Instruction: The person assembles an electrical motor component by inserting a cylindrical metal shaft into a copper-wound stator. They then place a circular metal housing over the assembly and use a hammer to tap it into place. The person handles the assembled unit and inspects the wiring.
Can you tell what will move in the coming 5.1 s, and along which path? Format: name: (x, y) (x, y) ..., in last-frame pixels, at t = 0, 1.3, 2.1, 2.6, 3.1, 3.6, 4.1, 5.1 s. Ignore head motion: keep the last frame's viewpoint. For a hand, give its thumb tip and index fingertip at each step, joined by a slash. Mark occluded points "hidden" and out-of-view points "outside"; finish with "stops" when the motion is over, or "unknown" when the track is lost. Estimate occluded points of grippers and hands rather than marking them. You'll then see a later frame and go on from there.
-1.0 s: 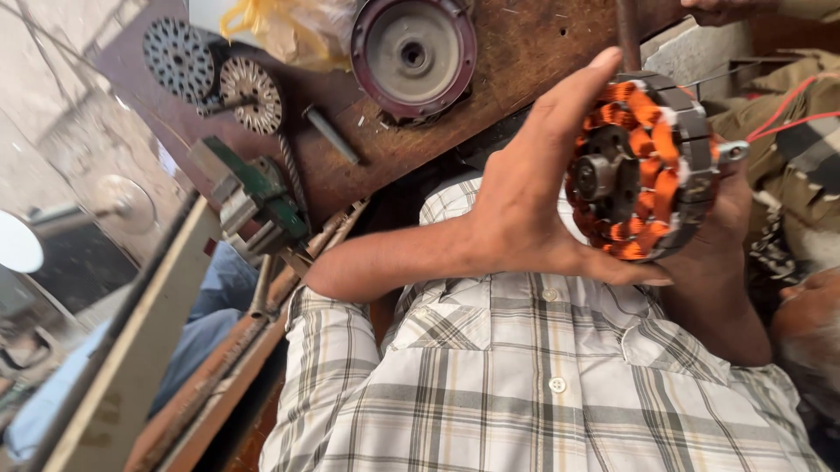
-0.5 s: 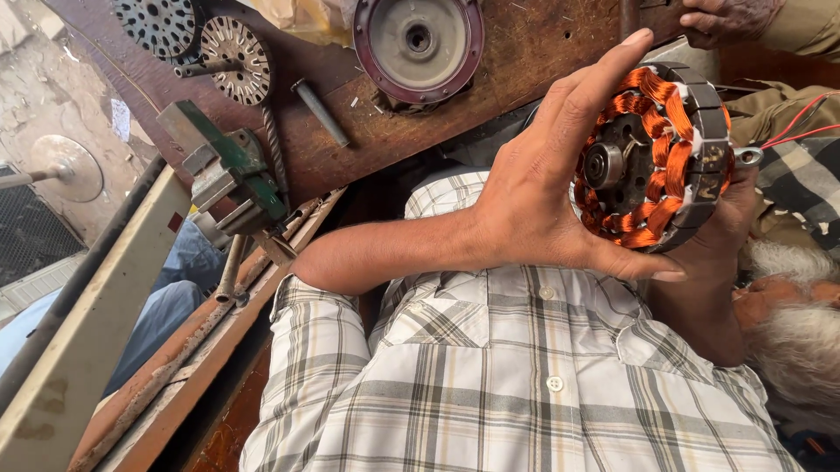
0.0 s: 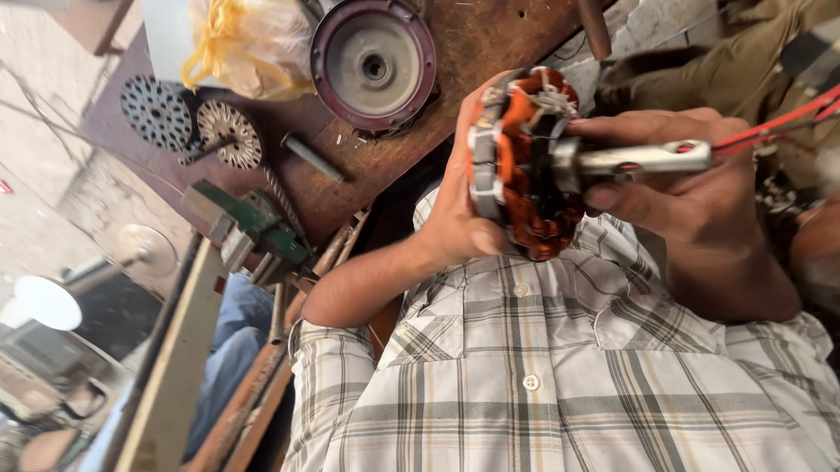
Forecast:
copper-wound stator with metal shaft and wires: (529, 164) (536, 169) (530, 185) (524, 175) (523, 186) (528, 192) (522, 192) (517, 189)
left hand: (497, 246)/(510, 76) (539, 246)/(514, 77) (547, 289)/(494, 93) (549, 269)/(488, 87) (527, 274)/(500, 92) (546, 280)/(503, 102) (541, 279)/(496, 107) (548, 266)/(487, 108)
right hand: (594, 192)/(587, 133) (663, 139)/(628, 143) (671, 148)/(633, 158) (800, 109)/(674, 156) (763, 84)/(681, 170) (772, 104)/(701, 166) (743, 93)/(680, 176) (719, 66)/(661, 152)

